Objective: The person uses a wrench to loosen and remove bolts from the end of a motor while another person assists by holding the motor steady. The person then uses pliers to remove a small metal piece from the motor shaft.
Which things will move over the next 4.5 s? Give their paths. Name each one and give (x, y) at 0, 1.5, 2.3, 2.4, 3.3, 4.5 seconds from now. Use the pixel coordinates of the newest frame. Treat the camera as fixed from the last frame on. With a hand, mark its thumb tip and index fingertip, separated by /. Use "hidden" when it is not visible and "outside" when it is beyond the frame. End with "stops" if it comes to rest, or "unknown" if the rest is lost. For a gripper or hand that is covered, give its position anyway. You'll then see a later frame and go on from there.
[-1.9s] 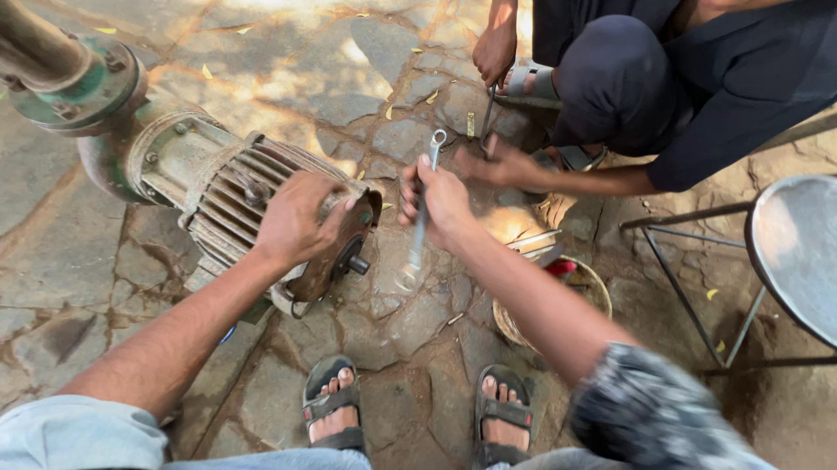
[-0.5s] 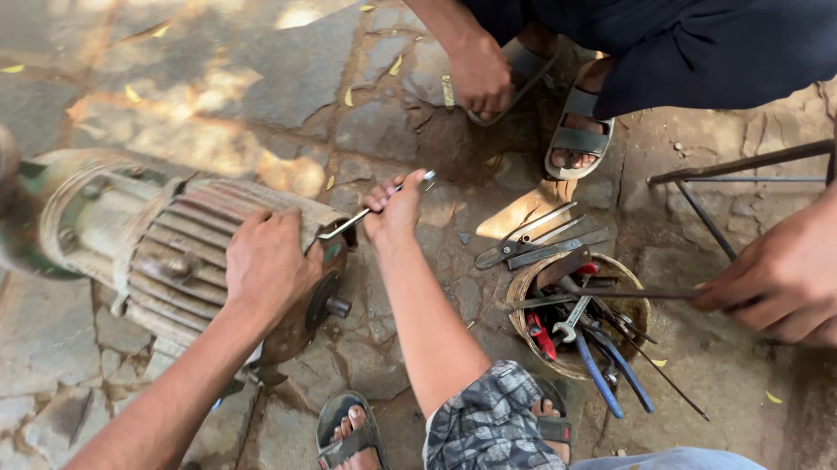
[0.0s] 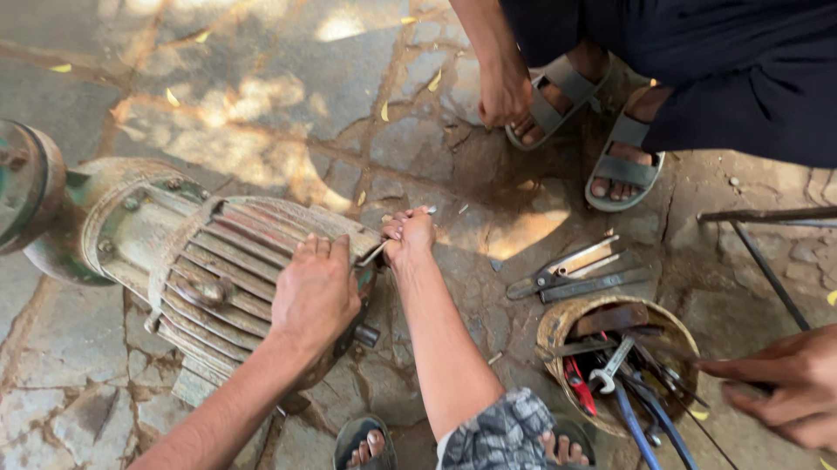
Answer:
silver ring wrench: (391, 239) (347, 381) (307, 326) (301, 324) (322, 333) (303, 449)
left hand: (346, 273)/(338, 236) (333, 401)/(289, 426) (280, 384)/(261, 428) (282, 379)/(261, 419) (325, 388)/(298, 421) outside
right hand: (424, 199)/(410, 209) (309, 386)/(305, 363) (345, 260)/(344, 249) (340, 264)/(343, 251) (341, 261)/(346, 252) (322, 386)/(318, 375)

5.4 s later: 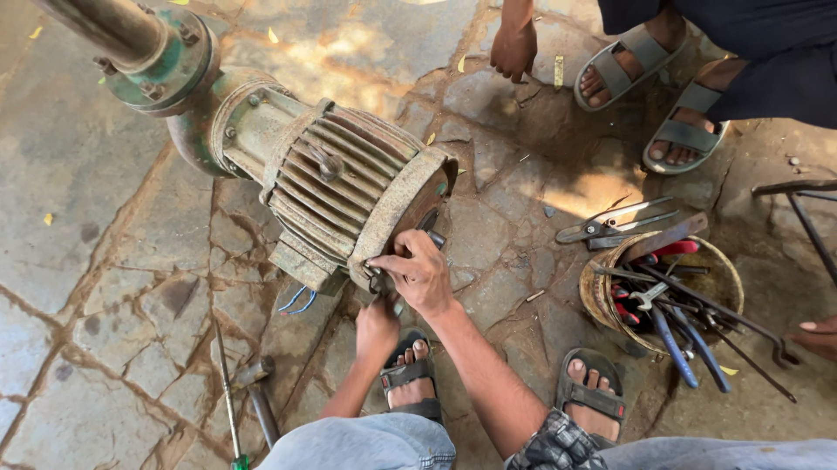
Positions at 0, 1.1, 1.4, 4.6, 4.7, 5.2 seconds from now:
silver ring wrench: (382, 298) (347, 363) (397, 348) hidden hidden hidden
left hand: (392, 301)/(393, 306) (359, 369)/(364, 370) (404, 376)/(406, 378) unknown

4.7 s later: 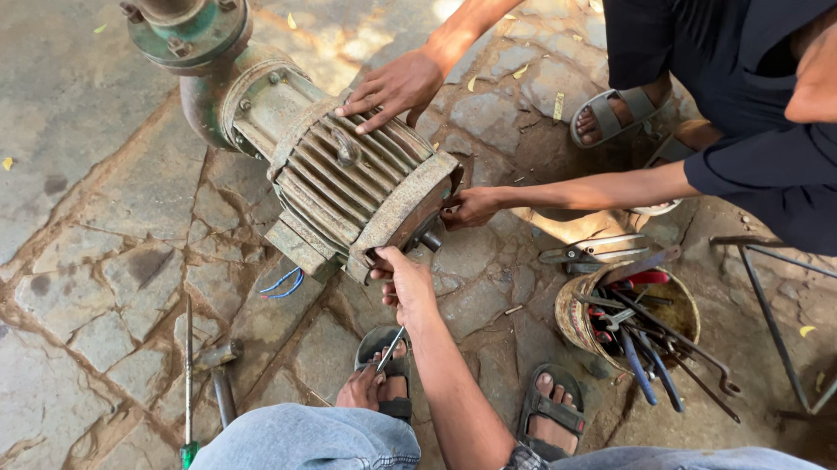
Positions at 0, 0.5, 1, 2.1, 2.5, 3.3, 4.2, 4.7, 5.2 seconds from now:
silver ring wrench: hidden hidden (391, 351) (390, 351) (392, 350) (391, 350) (385, 344) (345, 308) (353, 306)
dark bolt: (373, 256) (374, 258) (374, 257) (375, 255) (374, 257) (378, 256) (505, 282) (494, 289) (494, 289)
right hand: (381, 253)/(378, 266) (383, 253)/(378, 267) (380, 253)/(380, 266) (380, 253)/(382, 263) (382, 257)/(383, 267) (386, 256)/(386, 268) (504, 292)/(508, 294) (372, 280)/(369, 274) (374, 282)/(369, 283)

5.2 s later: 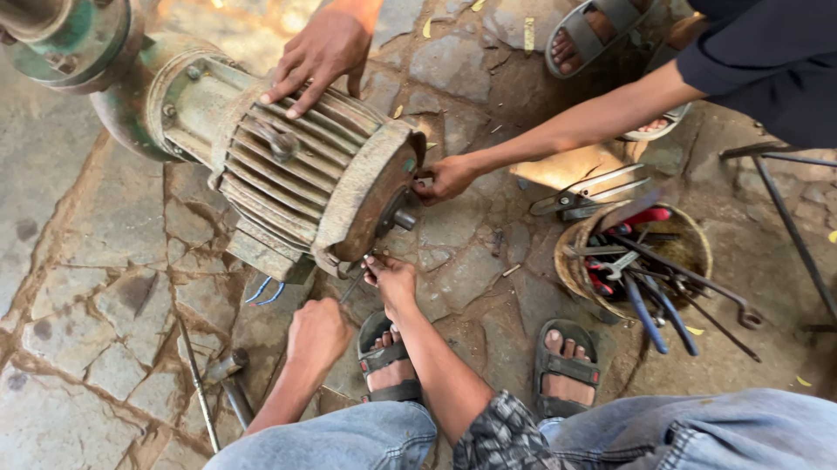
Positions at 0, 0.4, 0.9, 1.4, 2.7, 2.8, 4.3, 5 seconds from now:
silver ring wrench: (351, 289) (361, 295) (331, 365) hidden (228, 346) (233, 343) (226, 338) (233, 329)
left hand: (339, 320)/(332, 322) (348, 329)/(343, 329) (330, 370)/(333, 367) (212, 362)/(219, 357) (202, 409)/(221, 393) (203, 412)/(224, 395) (187, 410)/(197, 383) (191, 401)/(197, 372)
right hand: (370, 258)/(365, 259) (382, 258)/(379, 259) (378, 235)/(384, 243) (371, 239)/(376, 246) (366, 240)/(374, 231) (371, 239)/(370, 245) (370, 252)/(372, 238) (365, 265)/(367, 255)

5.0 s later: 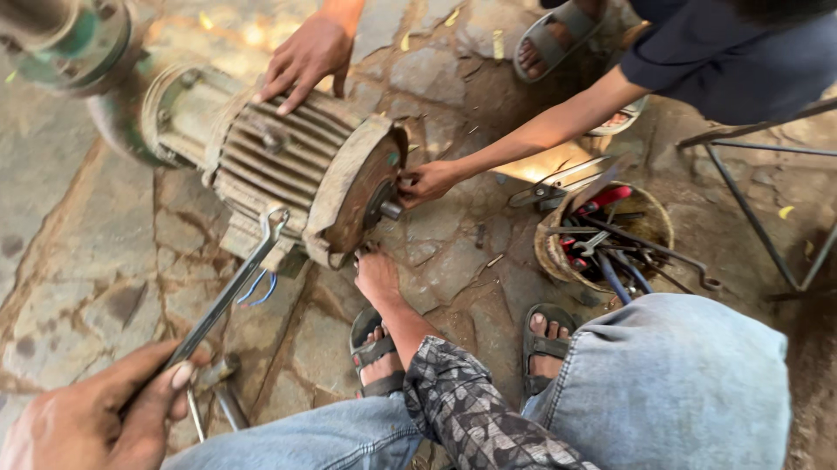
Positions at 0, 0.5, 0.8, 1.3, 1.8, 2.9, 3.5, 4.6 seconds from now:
silver ring wrench: (225, 300) (291, 267) (327, 209) (349, 164) (349, 172) (362, 165) (355, 174) (572, 223)
dark bolt: (365, 249) (483, 233) (495, 212) stops
long rusty rod with hooked end: (649, 244) (649, 244) (649, 244) (649, 244) (649, 244) (649, 244) (649, 244) (633, 219)
left hand: (183, 368)/(189, 343) (241, 327)/(247, 307) (282, 237)/(269, 227) (337, 192)/(315, 186) (333, 218)/(309, 202) (338, 200)/(323, 207) (347, 213)/(331, 222) (561, 240)/(544, 234)
right hand: (358, 266)/(359, 256) (483, 235)/(490, 228) (472, 225)/(481, 221) (372, 153)/(373, 137) (366, 152)/(365, 140) (374, 151)/(377, 142) (371, 153)/(372, 140) (643, 238)/(655, 241)

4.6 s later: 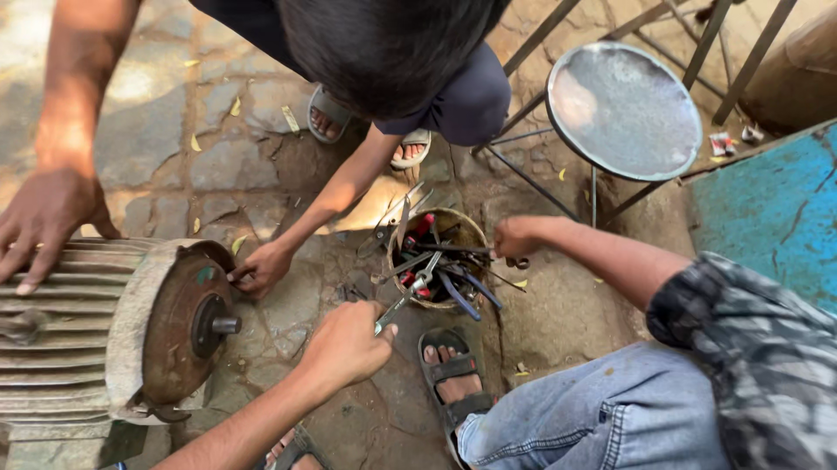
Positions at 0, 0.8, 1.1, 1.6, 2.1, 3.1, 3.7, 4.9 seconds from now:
silver ring wrench: (396, 305) (401, 328) (422, 302) stops
open-ended spanner: (430, 266) hidden hidden (255, 232) (222, 318) (195, 295) (209, 283) (217, 290)
left hand: (392, 328)/(379, 323) (406, 349)/(408, 329) (364, 347)/(366, 326) (267, 289)/(287, 282) (117, 344)/(91, 334) (162, 316)/(154, 261) (147, 321)/(140, 266) (146, 322)/(133, 270)
right hand: (491, 258)/(503, 254) (429, 284)/(425, 276) (428, 268)/(431, 268) (243, 172)/(239, 187) (236, 326)/(222, 318) (201, 307)/(197, 288) (216, 290)/(204, 283) (228, 299)/(218, 280)

